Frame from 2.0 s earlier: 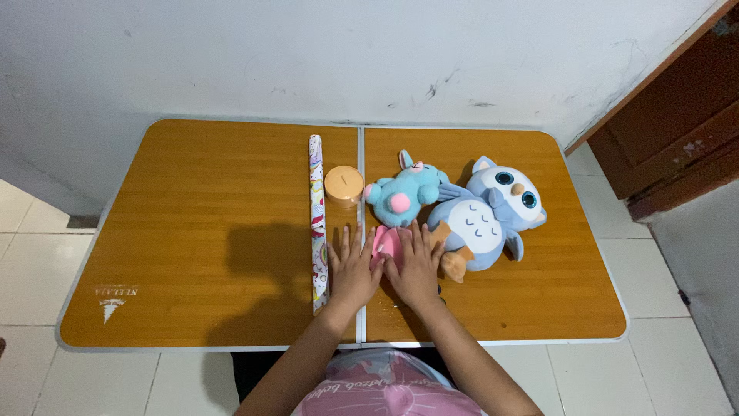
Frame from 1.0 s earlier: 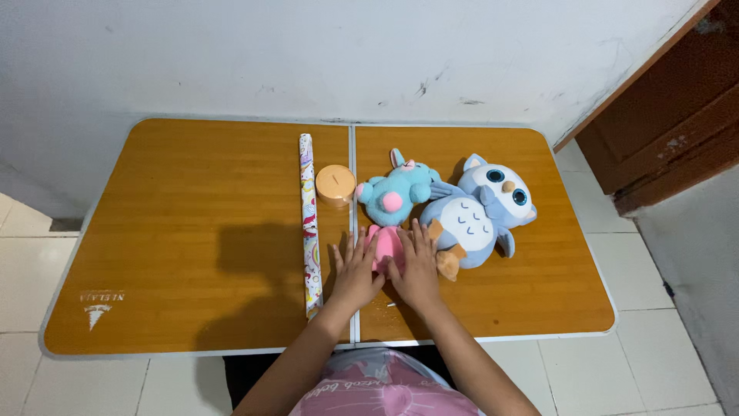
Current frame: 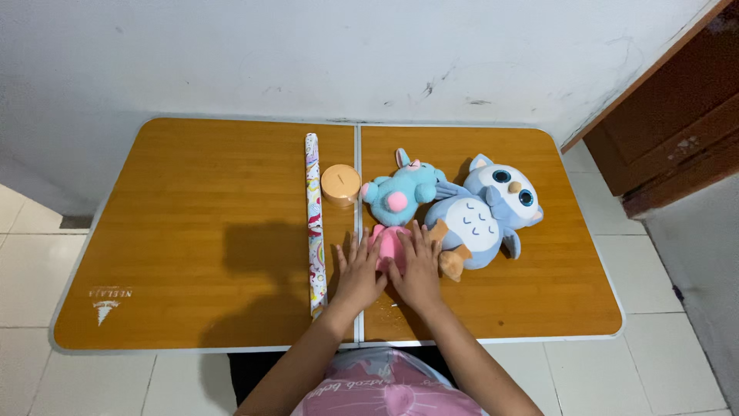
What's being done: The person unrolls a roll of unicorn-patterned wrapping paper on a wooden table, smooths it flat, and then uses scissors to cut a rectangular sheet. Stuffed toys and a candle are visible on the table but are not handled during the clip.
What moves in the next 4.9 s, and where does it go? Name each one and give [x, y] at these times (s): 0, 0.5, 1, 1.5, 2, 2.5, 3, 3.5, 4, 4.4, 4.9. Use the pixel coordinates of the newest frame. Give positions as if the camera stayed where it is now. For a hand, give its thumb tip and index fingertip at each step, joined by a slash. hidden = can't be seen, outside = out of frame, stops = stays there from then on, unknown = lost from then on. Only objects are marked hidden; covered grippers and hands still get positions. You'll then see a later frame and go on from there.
unicorn wrapping paper: [314, 223] [314, 223] [314, 223] [314, 223] [314, 223] [314, 223] [314, 221] [388, 211] [396, 217] [410, 228] [450, 212]
blue owl plush: [484, 214] [483, 210] [486, 201] [483, 179] stops
turquoise bunny plush: [401, 191] [401, 191] [417, 175] [423, 158] stops
pink octopus plush: [389, 246] [400, 248] [419, 229] [426, 210] [417, 215] stops
black-handled scissors: [396, 305] [396, 305] [396, 305] [396, 305] [424, 292] [459, 276] [445, 277] stops
small white tape roll: hidden [410, 285] [410, 285] [410, 285] [415, 275] [422, 267] [429, 258] stops
left hand: [384, 275]/[380, 234] [392, 271]/[382, 233] [410, 250]/[401, 215] [415, 236]/[402, 202] [406, 278]/[409, 262] [358, 247]/[341, 222] [322, 253]/[302, 231] [377, 263]/[367, 236] [371, 253]/[369, 249] [368, 266]/[370, 269] [356, 269]/[357, 273]
right hand: [389, 261]/[401, 230] [436, 258]/[464, 233] [469, 252]/[469, 232] [463, 244]/[475, 216] [417, 292]/[412, 282] [416, 270]/[412, 255] [361, 264]/[359, 251] [385, 224]/[371, 222] [397, 226]/[380, 224] [419, 212]/[404, 213] [454, 209]/[442, 208]

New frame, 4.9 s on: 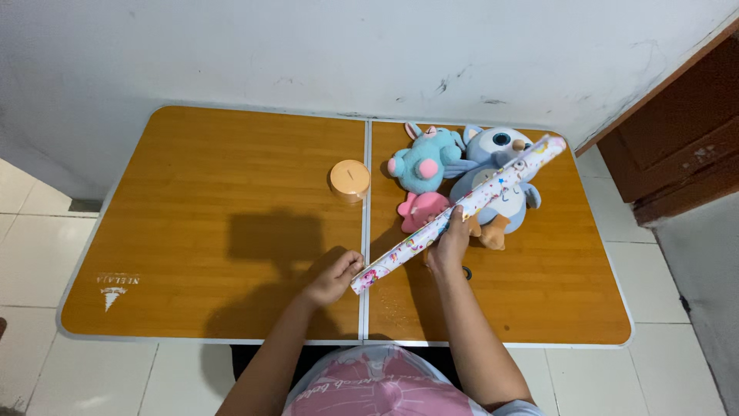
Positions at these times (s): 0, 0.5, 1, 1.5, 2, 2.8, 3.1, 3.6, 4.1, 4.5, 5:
unicorn wrapping paper: [458, 211] [476, 213] [443, 202] [393, 218] [390, 217] [371, 211] [382, 211] [381, 216] [390, 227] [354, 228] [361, 224]
pale blue wrapping paper roll: hidden hidden hidden hidden hidden [363, 217] [372, 218] [373, 225] [364, 228] [378, 221] [379, 211]
left hand: [360, 265]/[361, 269] [348, 265]/[349, 270] [324, 239]/[326, 241] [273, 225]/[276, 221] [290, 219]/[285, 218] [351, 240]/[361, 239] [353, 237]/[362, 237] [342, 229]/[353, 231] [334, 231]/[351, 234] [350, 239]/[350, 222] [357, 243]/[357, 224]
right hand: [462, 208]/[451, 207] [472, 214]/[466, 214] [431, 209]/[429, 208] [379, 221]/[382, 220] [376, 222]/[379, 220] [382, 215]/[377, 205] [373, 229]/[396, 205] [413, 221]/[427, 206] [420, 218]/[419, 209] [392, 225]/[402, 215] [366, 240]/[367, 232]

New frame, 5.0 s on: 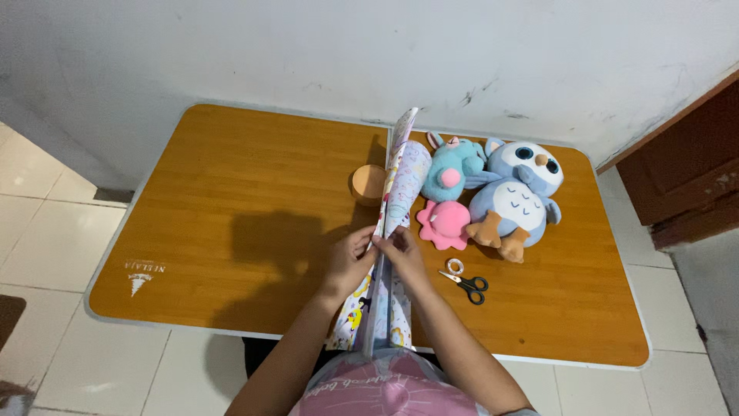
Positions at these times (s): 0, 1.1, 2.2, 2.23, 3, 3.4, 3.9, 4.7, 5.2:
unicorn wrapping paper: [381, 225] [306, 197] [429, 235] [431, 235] [431, 235] [427, 235] [389, 232] [358, 225] [301, 232]
pale blue wrapping paper roll: [400, 214] [391, 234] hidden hidden hidden hidden [298, 236] [277, 224] [209, 225]
left hand: [377, 244]/[378, 225] [290, 205]/[286, 184] [373, 226]/[378, 234] [376, 226]/[381, 235] [406, 258]/[399, 249] [395, 263]/[385, 246] [303, 252]/[281, 235] [303, 247]/[296, 226] [238, 247]/[227, 227]
right hand: [385, 241]/[386, 234] [403, 231]/[396, 219] [483, 264]/[480, 256] [481, 263]/[478, 254] [465, 264]/[464, 256] [466, 265]/[468, 257] [441, 258]/[443, 245] [408, 252]/[412, 230] [348, 255]/[347, 235]

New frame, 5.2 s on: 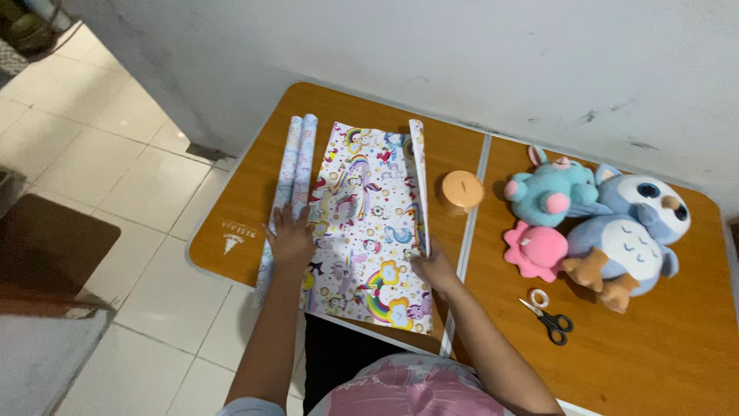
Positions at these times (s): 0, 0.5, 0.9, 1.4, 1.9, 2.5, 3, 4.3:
unicorn wrapping paper: [369, 225] [377, 223] [438, 252] [449, 245] [475, 271] [465, 263] stops
pale blue wrapping paper roll: [290, 202] [278, 206] [278, 213] stops
blue owl plush: [626, 235] [626, 235] [626, 235] [626, 235] [666, 246] [730, 253] stops
turquoise bunny plush: [552, 191] [552, 191] [552, 191] [552, 191] [558, 194] [560, 194] [560, 194] [585, 188]
pink octopus plush: [536, 250] [536, 250] [536, 250] [551, 253] [568, 256] [652, 302] stops
round peach-lidded container: [461, 192] [461, 192] [461, 192] [461, 192] [461, 192] [461, 192] [443, 187] [331, 235]
black-handled scissors: [550, 324] [550, 324] [550, 324] hidden hidden [562, 328] [555, 314] [405, 277]
small white tape roll: [539, 298] [539, 298] [539, 298] hidden hidden [553, 309] [549, 307] [368, 254]
left hand: [310, 228]/[304, 208] [321, 228]/[304, 206] [390, 236]/[378, 213] [400, 235]/[397, 220] [442, 244]/[445, 232] [424, 205]/[426, 194] [427, 198]/[425, 188] [445, 272]/[443, 252]
right hand: [412, 259]/[415, 238] [429, 254]/[435, 231] [488, 288]/[492, 268] [523, 227]/[533, 209] [561, 248]/[574, 239] [537, 330]/[552, 309] [525, 315]/[543, 308] [516, 220]/[545, 204]

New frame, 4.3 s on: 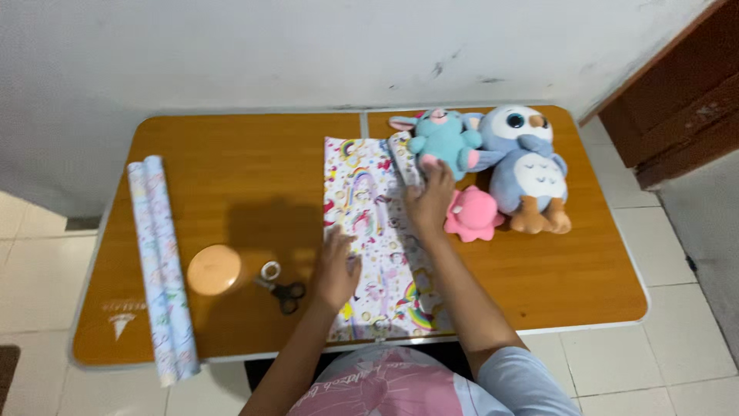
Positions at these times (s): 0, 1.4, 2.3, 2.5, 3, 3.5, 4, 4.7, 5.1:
unicorn wrapping paper: [379, 237] [361, 233] [345, 242] [351, 241] [383, 226] [354, 229] [356, 229] stops
turquoise bunny plush: [442, 142] [467, 161] stops
left hand: [358, 259]/[351, 240] [380, 264]/[365, 233] [399, 242]/[396, 251] [393, 244]/[392, 258] [332, 226]/[338, 224] [215, 227]/[206, 220] [337, 237]/[327, 211] [406, 248]/[401, 230] [324, 225]/[333, 229]
right hand: [407, 186]/[425, 163] [443, 221]/[457, 214] [397, 252]/[400, 258] [389, 263]/[405, 269] [446, 231]/[458, 237] [485, 228]/[497, 229] [483, 226]/[498, 221] [443, 230]/[451, 208] [326, 267]/[335, 242]

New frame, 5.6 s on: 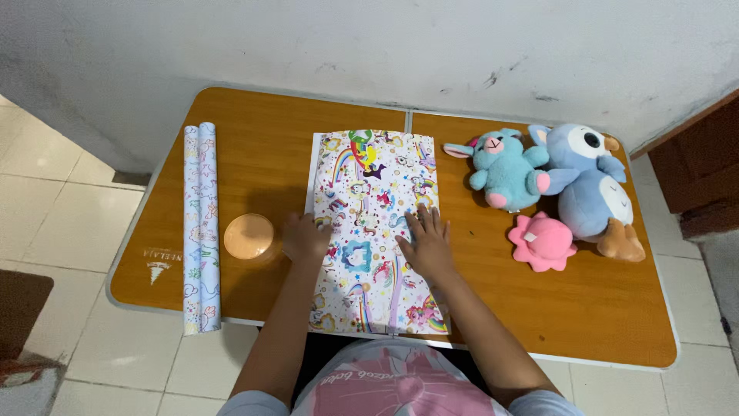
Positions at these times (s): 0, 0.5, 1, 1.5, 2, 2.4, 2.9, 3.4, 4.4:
unicorn wrapping paper: [376, 231] [399, 234] [406, 231] [405, 232] [405, 234] [407, 234] [408, 233] [406, 233] [402, 233]
left hand: [330, 229]/[312, 224] [347, 227]/[338, 231] [348, 226]/[343, 225] [344, 226]/[341, 228] [342, 228]/[338, 231] [343, 231]/[337, 233] [344, 228]/[339, 232] [342, 228]/[336, 229] [390, 247]/[374, 221]
right hand: [397, 239]/[407, 213] [424, 238]/[435, 214] [382, 258]/[393, 227] [379, 261]/[390, 229] [376, 264]/[389, 233] [370, 257]/[385, 232] [368, 258]/[380, 229] [367, 259]/[380, 230] [416, 240]/[423, 219]

